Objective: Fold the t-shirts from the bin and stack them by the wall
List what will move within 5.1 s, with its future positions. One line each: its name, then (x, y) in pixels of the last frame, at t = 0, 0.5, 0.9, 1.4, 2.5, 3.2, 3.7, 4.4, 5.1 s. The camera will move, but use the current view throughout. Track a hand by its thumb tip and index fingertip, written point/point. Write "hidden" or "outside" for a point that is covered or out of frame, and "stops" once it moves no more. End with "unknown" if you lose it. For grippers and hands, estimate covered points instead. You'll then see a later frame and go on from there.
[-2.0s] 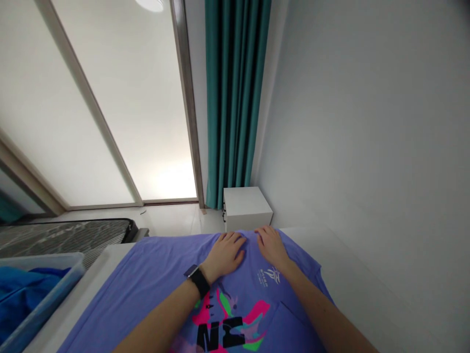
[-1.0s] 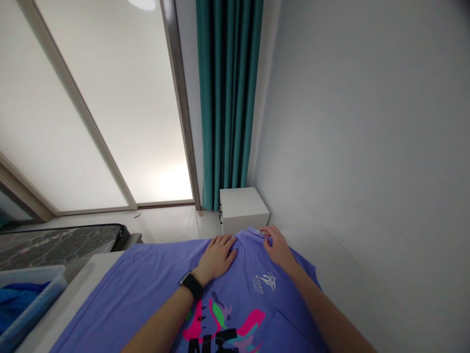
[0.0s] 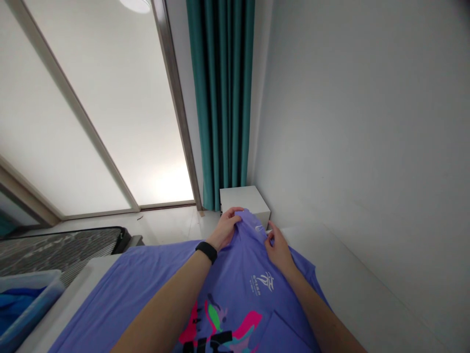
left hand: (243, 218)/(243, 211) (243, 220)/(240, 216) (237, 226)/(238, 209) (221, 262)/(229, 260) (227, 244)/(229, 237) (227, 245)/(228, 240) (217, 245)/(223, 247) (219, 261)/(222, 260) (215, 257)/(215, 260)
right hand: (267, 237)/(266, 222) (250, 222)/(249, 225) (257, 217)/(256, 218) (266, 284)/(262, 287) (279, 256)/(268, 245) (261, 282)/(259, 288) (266, 301)/(259, 305) unknown

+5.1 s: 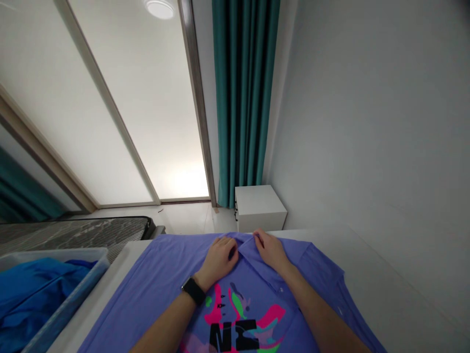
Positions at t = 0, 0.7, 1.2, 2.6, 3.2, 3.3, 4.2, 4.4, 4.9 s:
purple t-shirt with colorful print: (235, 307) (235, 305) (236, 306) (238, 306) (239, 305) (239, 306) (242, 315) (239, 317) (234, 321)
left hand: (236, 250)/(236, 253) (237, 242)/(240, 244) (250, 233)/(247, 237) (252, 241)/(257, 233) (260, 252)/(258, 236) (256, 251)/(254, 235) (268, 268)/(268, 247) (261, 276)/(261, 251) (195, 284)/(198, 260)
right hand: (256, 236)/(252, 238) (270, 257)/(264, 256) (279, 284)/(275, 286) (306, 259)/(299, 246) (288, 256)/(294, 239) (288, 256)/(294, 239) (285, 265)/(288, 245) (285, 265)/(288, 245) (251, 267)/(253, 247)

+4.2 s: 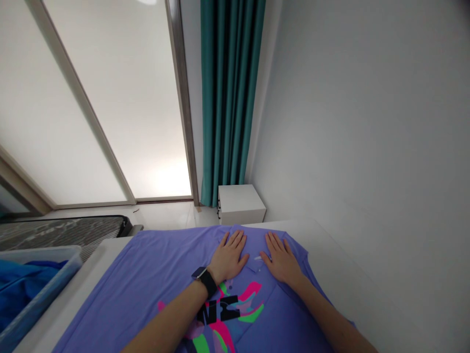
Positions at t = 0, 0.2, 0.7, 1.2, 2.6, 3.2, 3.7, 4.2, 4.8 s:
purple t-shirt with colorful print: (223, 297) (220, 299) (216, 301) (216, 301) (216, 301) (215, 282) (211, 285) (219, 287) (215, 298)
left hand: (248, 255)/(248, 238) (241, 262)/(242, 241) (179, 275)/(182, 254) (165, 264)/(167, 246) (79, 339)/(100, 309) (78, 344)/(103, 313) (80, 340)/(83, 301) (78, 352)/(93, 341) outside/(128, 347)
right hand: (262, 252)/(265, 236) (262, 252)/(265, 236) (232, 256)/(235, 239) (221, 259)/(226, 240) (135, 271)/(130, 273) (134, 246)/(122, 247) (139, 240)/(130, 243) (154, 239)/(147, 239) (183, 230)/(178, 230)

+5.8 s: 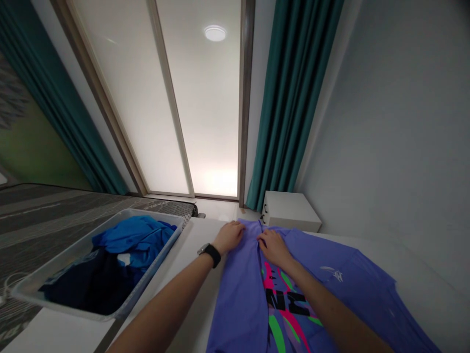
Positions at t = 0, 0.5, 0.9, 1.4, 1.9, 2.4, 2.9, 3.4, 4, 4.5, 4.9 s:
purple t-shirt with colorful print: (292, 297) (293, 295) (294, 293) (294, 294) (296, 295) (300, 296) (306, 313) (300, 327) (305, 336) (317, 339) (318, 337)
left hand: (241, 232)/(246, 231) (242, 221)/(243, 221) (244, 216)/(245, 218) (246, 219)/(243, 224) (245, 222)/(246, 223) (238, 226)/(241, 224) (233, 267)/(235, 271) (231, 276)/(234, 281) outside unknown
right hand: (260, 240)/(255, 241) (263, 227)/(264, 228) (259, 217)/(257, 219) (271, 219)/(270, 221) (275, 226)/(275, 227) (279, 233)/(278, 233) (257, 303)/(253, 309) outside outside outside outside

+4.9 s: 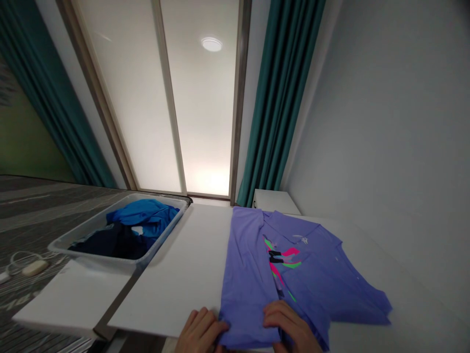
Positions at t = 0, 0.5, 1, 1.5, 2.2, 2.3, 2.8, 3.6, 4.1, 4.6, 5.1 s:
right hand: (282, 344)/(264, 332) (295, 352)/(272, 341) (292, 334)/(281, 336) (267, 233)/(264, 236) (266, 236)/(265, 241) (268, 237)/(268, 243) (257, 243)/(253, 231) (248, 256)/(248, 239) (256, 255)/(252, 240) (283, 289)/(270, 283) (265, 278)/(257, 279)

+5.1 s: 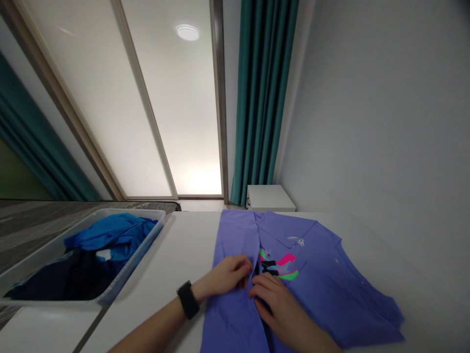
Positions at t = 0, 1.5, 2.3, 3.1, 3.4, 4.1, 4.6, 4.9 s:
left hand: (252, 267)/(252, 276) (230, 248)/(235, 248) (246, 213)/(243, 215) (244, 211)/(242, 215) (246, 208)/(245, 215) (237, 236)/(242, 224) (232, 261)/(234, 245) (232, 262)/(235, 245)
right hand: (257, 301)/(247, 304) (255, 231)/(248, 231) (246, 224)/(245, 222) (256, 234)/(250, 227) (253, 237)/(249, 230) (251, 277)/(245, 253) (252, 299)/(245, 266) (266, 341)/(252, 293)

